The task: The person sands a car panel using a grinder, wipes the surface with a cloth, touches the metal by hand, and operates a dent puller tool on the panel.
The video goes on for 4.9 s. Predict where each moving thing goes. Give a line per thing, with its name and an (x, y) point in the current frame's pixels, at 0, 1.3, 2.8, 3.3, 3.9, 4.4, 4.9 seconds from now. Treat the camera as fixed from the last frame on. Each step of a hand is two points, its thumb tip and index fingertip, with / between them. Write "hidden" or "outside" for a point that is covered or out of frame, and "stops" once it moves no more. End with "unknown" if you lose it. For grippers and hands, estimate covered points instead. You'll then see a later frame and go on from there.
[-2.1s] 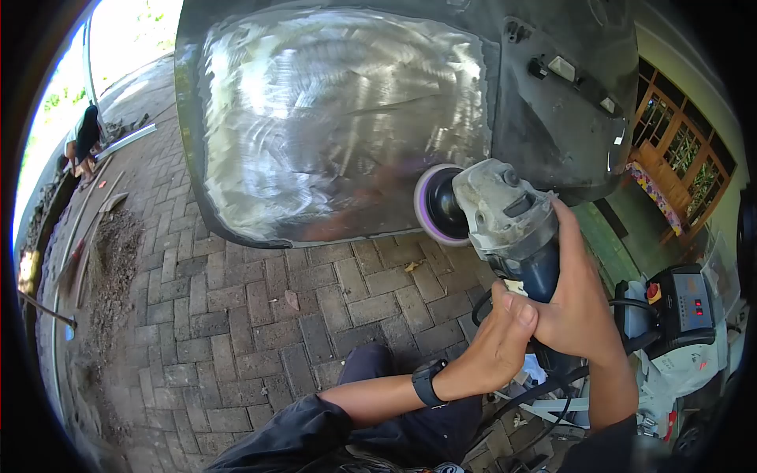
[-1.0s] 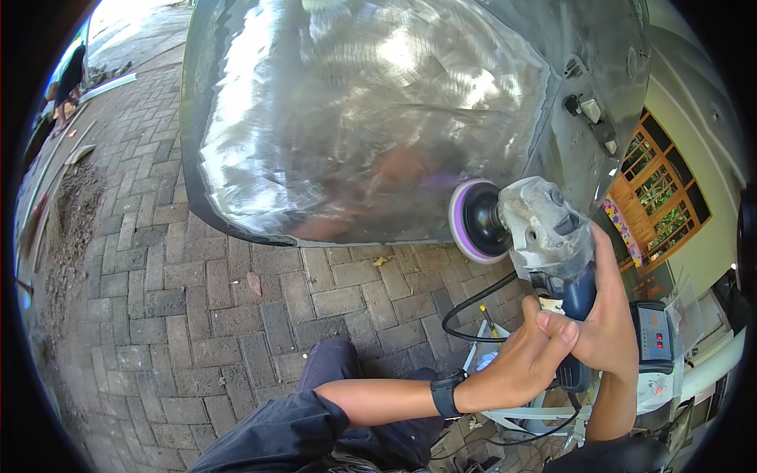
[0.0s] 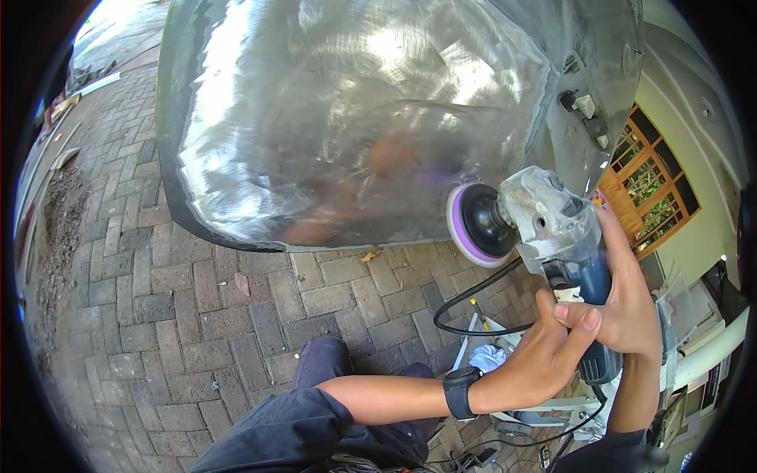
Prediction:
angle grinder with purple disc: (556, 242) (549, 244) (533, 274) (515, 266) (502, 282) (515, 272) (514, 273)
left hand: (587, 313)/(572, 306) (587, 321)/(556, 309) (547, 341)/(520, 299) (522, 329)/(495, 289) (504, 342)/(477, 298) (517, 332)/(480, 293) (517, 331)/(482, 306)
right hand: (559, 317)/(580, 204) (557, 312)/(579, 208) (531, 329)/(569, 254) (510, 317)/(548, 254) (500, 326)/(533, 271) (508, 315)/(539, 268) (505, 316)/(539, 270)

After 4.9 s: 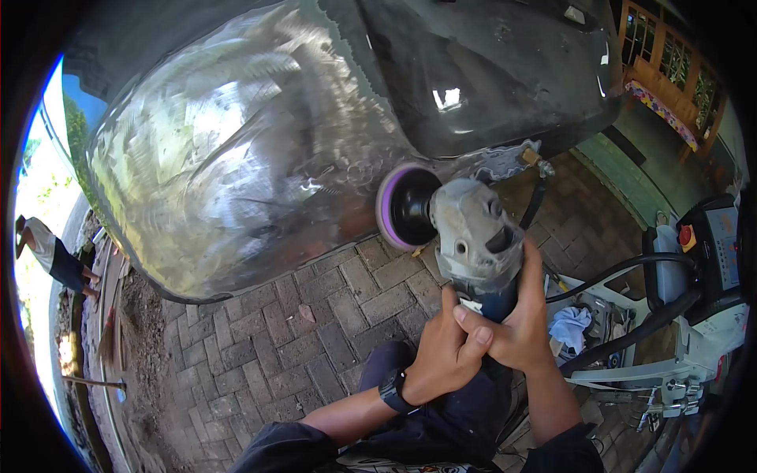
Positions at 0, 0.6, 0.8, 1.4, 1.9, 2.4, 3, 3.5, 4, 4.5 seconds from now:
angle grinder with purple disc: (474, 245) (491, 241) (508, 231) (505, 235) (512, 227) (508, 242) (517, 236) (475, 252) (485, 245) (451, 248)
left hand: (491, 326)/(460, 293) (492, 313)/(473, 288) (491, 302)/(485, 290) (478, 302)/(483, 298) (492, 295)/(489, 290) (499, 311)/(484, 303) (509, 306)/(489, 301) (477, 327)/(460, 309) (494, 329)/(469, 320) (467, 339)/(441, 320)
right hand: (463, 310)/(513, 227) (479, 303)/(532, 229) (484, 293)/(540, 228) (481, 293)/(541, 230) (490, 284)/(554, 221) (487, 299)/(540, 240) (502, 285)/(547, 230) (463, 311)/(514, 230) (475, 312)/(517, 220) (442, 319)/(487, 217)

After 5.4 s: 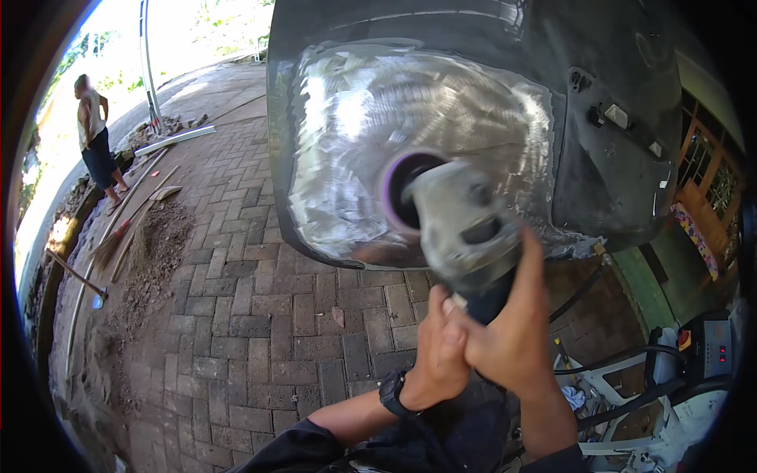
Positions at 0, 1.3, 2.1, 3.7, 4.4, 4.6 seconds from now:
angle grinder with purple disc: (464, 234) (562, 264) outside hidden hidden hidden
white cloth: (572, 397) (572, 397) (572, 397) (570, 398) (545, 249) (351, 59)
left hand: (456, 324)/(455, 289) (527, 334)/(519, 310) (510, 455)/(519, 453) (417, 412)/(416, 401) (396, 388)/(432, 392) (341, 364)/(359, 359)
right hand: (459, 304)/(515, 217) (531, 295)/(586, 261) unknown

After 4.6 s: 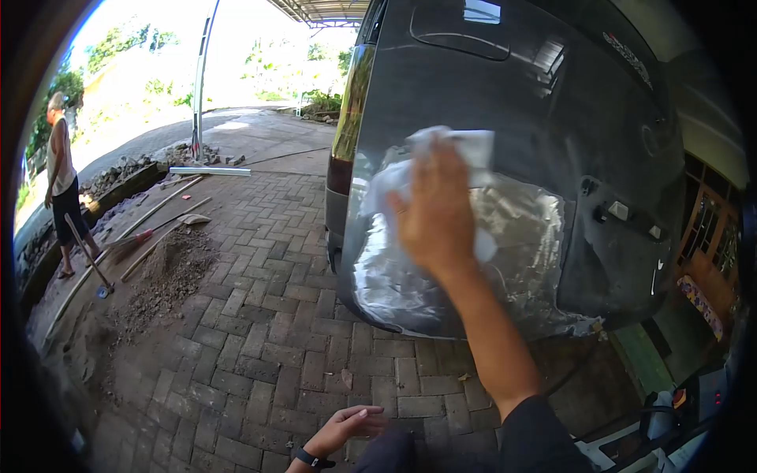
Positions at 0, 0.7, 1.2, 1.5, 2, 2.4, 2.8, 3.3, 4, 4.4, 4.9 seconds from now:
white cloth: (432, 171) (540, 151) (412, 429) (445, 174) (375, 312) (545, 346) (552, 340) (536, 333) (453, 305) (380, 277) (399, 400)
left hand: (361, 412)/(376, 412) (246, 396)/(246, 394) (397, 422)/(423, 423) (337, 390)/(375, 383) (226, 350)/(234, 343) (189, 369)/(189, 375) (217, 369)/(214, 367) (225, 347)/(222, 352) (348, 351)/(339, 337) (307, 333)/(305, 322) (412, 364)/(418, 333)
right hand: (416, 221)/(435, 187) (499, 178)/(511, 152) (408, 430)/(415, 412) (436, 212)/(433, 180) (366, 320)/(373, 290) (534, 322)/(545, 308) (527, 330)/(533, 319) (526, 319)/(541, 299) (530, 299)/(545, 273) (386, 279)/(387, 246) (411, 405)/(411, 395)

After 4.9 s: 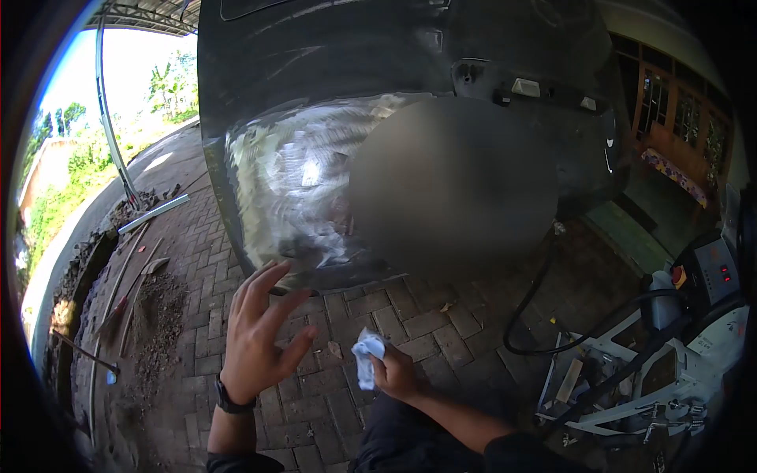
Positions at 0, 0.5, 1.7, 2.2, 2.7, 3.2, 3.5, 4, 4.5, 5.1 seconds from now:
white cloth: (368, 357) (601, 353) (593, 380) stops
left hand: (309, 327)/(300, 294) (387, 254)/(379, 190) (308, 212)/(213, 218) (380, 257)/(361, 207) (407, 281)/(398, 234) (444, 247)/(436, 193) (447, 260)/(441, 204) (281, 192)/(235, 170) (411, 317)/(408, 265) (337, 205)/(290, 153)
right hand: (373, 360)/(370, 350) (599, 356)/(608, 357) (395, 202)/(474, 146) (467, 284)/(477, 267) (478, 413)/(479, 411) (484, 410)/(486, 410) (487, 413)/(493, 406) (499, 412)/(510, 403) (491, 410)/(502, 403) (477, 413)/(488, 407)

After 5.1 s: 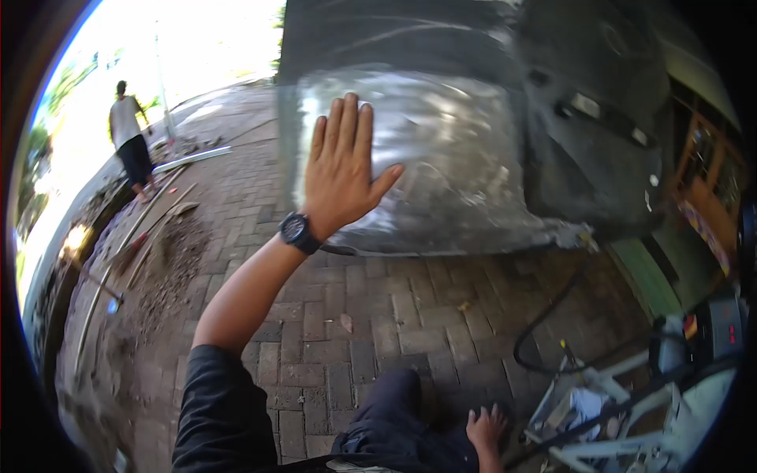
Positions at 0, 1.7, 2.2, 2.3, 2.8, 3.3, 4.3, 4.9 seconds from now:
black dent puller gun: hidden outside outside outside outside (483, 427) (583, 377) (486, 374)

